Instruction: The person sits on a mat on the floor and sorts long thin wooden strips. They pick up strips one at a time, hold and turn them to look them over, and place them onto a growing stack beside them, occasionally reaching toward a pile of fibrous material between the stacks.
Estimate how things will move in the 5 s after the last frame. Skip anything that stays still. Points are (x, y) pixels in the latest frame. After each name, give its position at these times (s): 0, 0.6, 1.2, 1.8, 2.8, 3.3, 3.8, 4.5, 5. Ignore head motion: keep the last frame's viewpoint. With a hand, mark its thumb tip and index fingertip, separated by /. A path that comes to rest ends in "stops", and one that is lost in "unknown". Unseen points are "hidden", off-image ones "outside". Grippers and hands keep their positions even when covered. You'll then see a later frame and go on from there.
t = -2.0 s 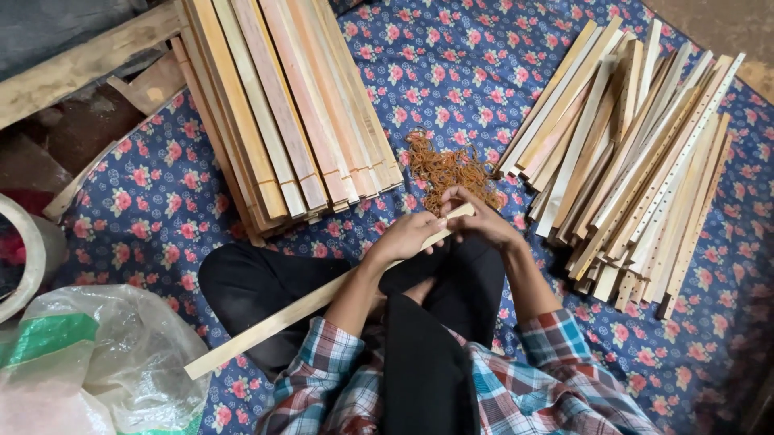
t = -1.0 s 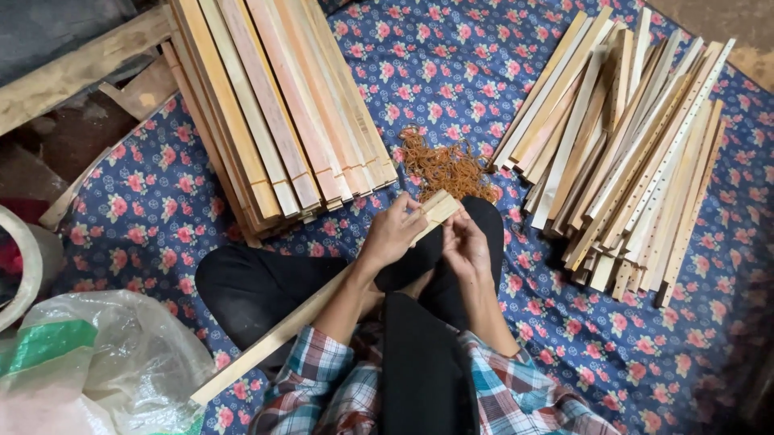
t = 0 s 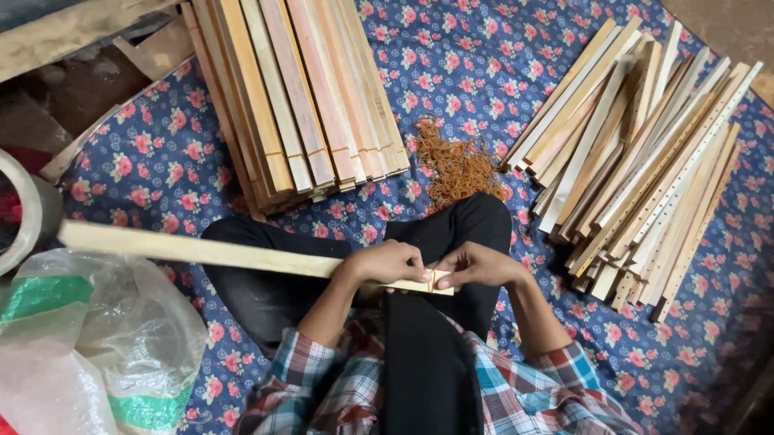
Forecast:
pale wooden strip bundle: (260, 257) (349, 108) (404, 93) (422, 110) (421, 131) (432, 209) (420, 217) (396, 229) (354, 254)
orange rubber band: (432, 282) (410, 244) (420, 240) (421, 253) (327, 268) (287, 275) (288, 277) (260, 309) (237, 326)
left hand: (422, 277)/(416, 277) (367, 155)/(337, 123) (429, 146)/(427, 152) (440, 164)/(434, 170) (428, 196)/(408, 178) (350, 245)/(353, 231) (294, 290)/(283, 271) (268, 321)/(258, 304) (460, 207)/(444, 171)
right hand: (443, 289)/(436, 282) (414, 256)/(406, 236) (406, 261)/(420, 236) (413, 270)/(404, 264) (438, 229)/(423, 211) (519, 169)/(503, 160) (497, 179)/(488, 172) (466, 189)/(460, 194) (415, 217)/(413, 213)

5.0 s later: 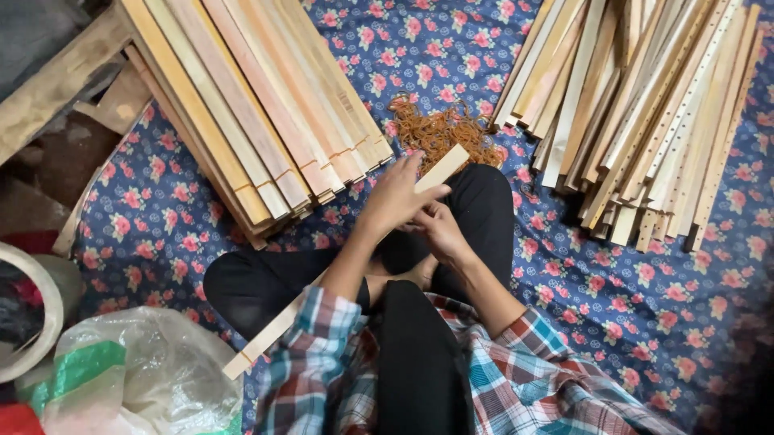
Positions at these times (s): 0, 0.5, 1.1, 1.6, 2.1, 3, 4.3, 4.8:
pale wooden strip bundle: (347, 262) (347, 261) (341, 265) (331, 262) (331, 248) (325, 270) (323, 279) (271, 286)
orange rubber band: (246, 358) (247, 352) (244, 355) (236, 352) (234, 338) (224, 357) (225, 369) (127, 321)
orange rubber band: hidden hidden hidden hidden hidden (460, 148) (419, 191) (427, 244)
left hand: (443, 192)/(420, 156) (456, 181)/(441, 159) (454, 182)/(431, 177) (431, 176)/(426, 181) (428, 177)/(430, 178) (430, 203)/(424, 188) (421, 204)/(419, 188) (419, 251)/(420, 248)
right hand: (402, 210)/(401, 205) (411, 225)/(405, 211) (410, 230)/(403, 220) (454, 135)/(453, 133) (445, 128)/(457, 124) (457, 160)/(463, 128) (449, 187)/(450, 172) (434, 238)/(430, 223)

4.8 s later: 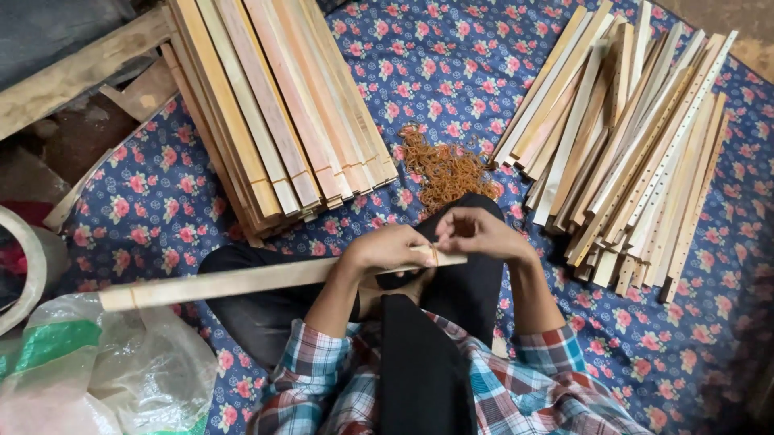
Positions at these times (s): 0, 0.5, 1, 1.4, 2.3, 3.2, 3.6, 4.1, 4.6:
pale wooden strip bundle: (284, 275) (306, 124) (395, 131) (407, 139) (300, 86) (292, 61) (289, 54) stops
whitish wooden strip: (544, 88) (544, 88) (544, 88) (544, 88) (544, 88) (544, 88) (544, 88) (544, 78) (535, 107)
orange rubber band: (133, 296) hidden hidden hidden outside (305, 105) (328, 158) stops
orange rubber band: (434, 255) (428, 250) (424, 253) (424, 267) hidden hidden hidden outside outside
left hand: (427, 260)/(426, 260) (423, 177)/(390, 143) (430, 217)/(414, 201) (431, 231)/(418, 209) (348, 168)/(319, 139) (326, 133)/(307, 118) (433, 198)/(427, 182) (481, 223)/(481, 217) (487, 167)/(485, 173)
right hand: (442, 249)/(438, 235) (425, 261)/(419, 260) (417, 248)/(412, 257) (415, 263)/(412, 266) (343, 190)/(339, 172) (323, 136)/(317, 123) (421, 188)/(418, 181) (490, 160)/(498, 169) (477, 185)/(479, 193)

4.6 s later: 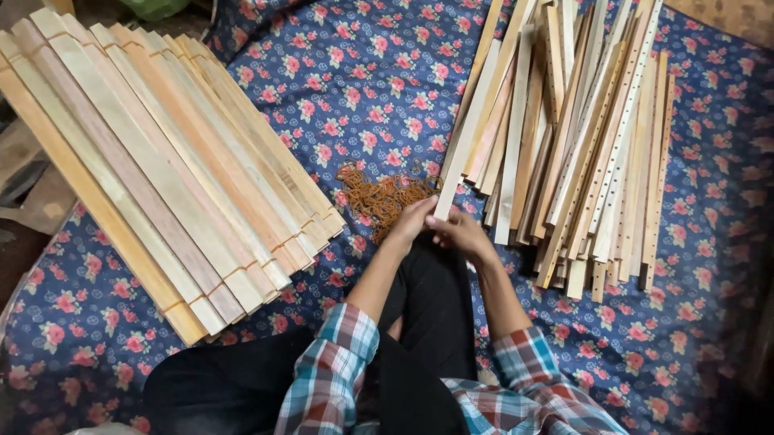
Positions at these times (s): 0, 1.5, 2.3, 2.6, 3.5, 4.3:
whitish wooden strip: (468, 130) (409, 182) (408, 184) (406, 185) (388, 261) (304, 385)
tan wooden strip: (473, 82) (468, 89) (473, 95) (443, 154) (400, 255) (314, 371)
left hand: (435, 198)/(437, 200) (406, 232)/(402, 219) (403, 227)/(405, 221) (395, 221)/(406, 222) (344, 341)/(345, 309) (348, 345)/(338, 319)
right hand: (428, 222)/(433, 226) (439, 181)/(443, 178) (439, 173)/(450, 179) (421, 238)/(427, 242) (434, 201)/(433, 216) (407, 274)/(391, 260)

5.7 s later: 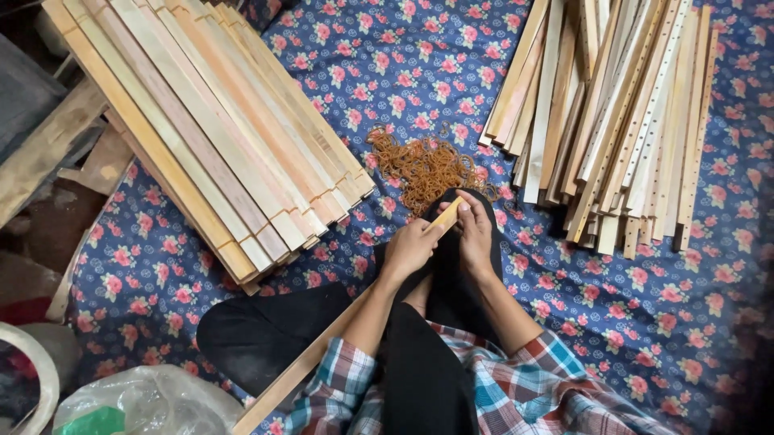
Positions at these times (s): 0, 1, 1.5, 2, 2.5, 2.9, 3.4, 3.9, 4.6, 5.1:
whitish wooden strip: (346, 317) (343, 319) (323, 336) (321, 345) (322, 347) (314, 362) (326, 359) (181, 328) hidden hidden
tan wooden strip: (348, 319) (345, 321) (326, 339) (324, 348) (325, 350) (317, 365) (330, 363) (183, 340) (375, 171) (386, 179)
orange rubber band: hidden (470, 170) (438, 211) (428, 217) (412, 242) (404, 262) (403, 266) (400, 313) (417, 280) (380, 311)
left hand: (443, 228)/(435, 240) (426, 243)/(420, 245) (411, 259)/(409, 258) (400, 266)/(399, 265) (397, 265)/(399, 263) (371, 252)/(371, 237) (393, 281)/(396, 259) (388, 320)/(372, 284) (396, 204)/(358, 181) (401, 212)/(399, 218)
right hand: (463, 204)/(460, 190) (476, 175)/(478, 167) (432, 210)/(434, 204) (436, 217)/(430, 192) (413, 256)/(411, 224) (458, 269)/(461, 292) (451, 226)/(427, 223) (418, 330)/(403, 307) (412, 292)/(410, 294) (407, 264)/(401, 276)

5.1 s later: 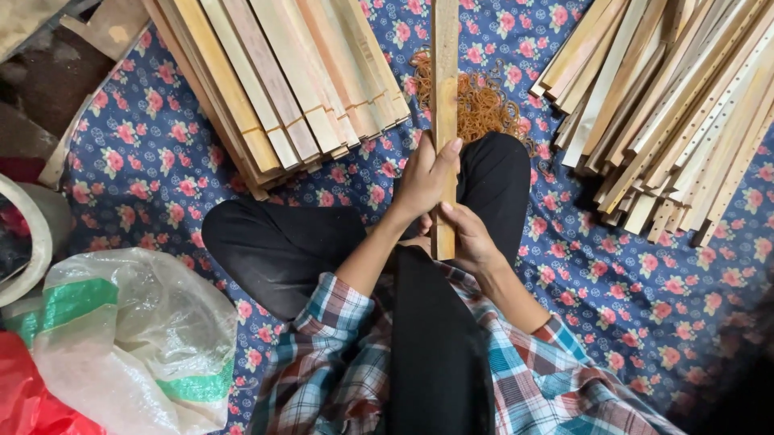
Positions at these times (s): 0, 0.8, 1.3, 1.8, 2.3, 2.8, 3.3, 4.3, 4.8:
whitish wooden strip: hidden (451, 108) (395, 187) (386, 200) (383, 201) (373, 212) (369, 212) (326, 253) (337, 270)
tan wooden strip: (445, 103) (456, 113) (397, 191) (388, 203) (384, 204) (375, 215) (371, 215) (329, 255) (340, 273)
orange rubber band: (411, 241) (342, 278) (311, 283) (277, 289) (275, 280) (274, 288) (270, 292) (236, 353) (237, 369)
orange rubber band: hidden hidden hidden hidden hidden hidden (510, 110) (441, 172) (439, 177)
left hand: (457, 141)/(448, 150) (386, 230)/(382, 202) (334, 245)/(321, 220) (479, 158)/(465, 116) (493, 149)/(470, 121) (482, 131)/(465, 145) (476, 134)/(464, 144) (425, 141)/(423, 151) (437, 190)/(428, 195)
right hand: (443, 202)/(432, 213) (555, 61)/(543, 33) (522, 75)/(541, 46) (513, 88)/(522, 66) (512, 93)/(515, 77) (521, 110)/(522, 106) (516, 110)/(518, 112) (453, 209)/(449, 211) (480, 162)/(476, 144)

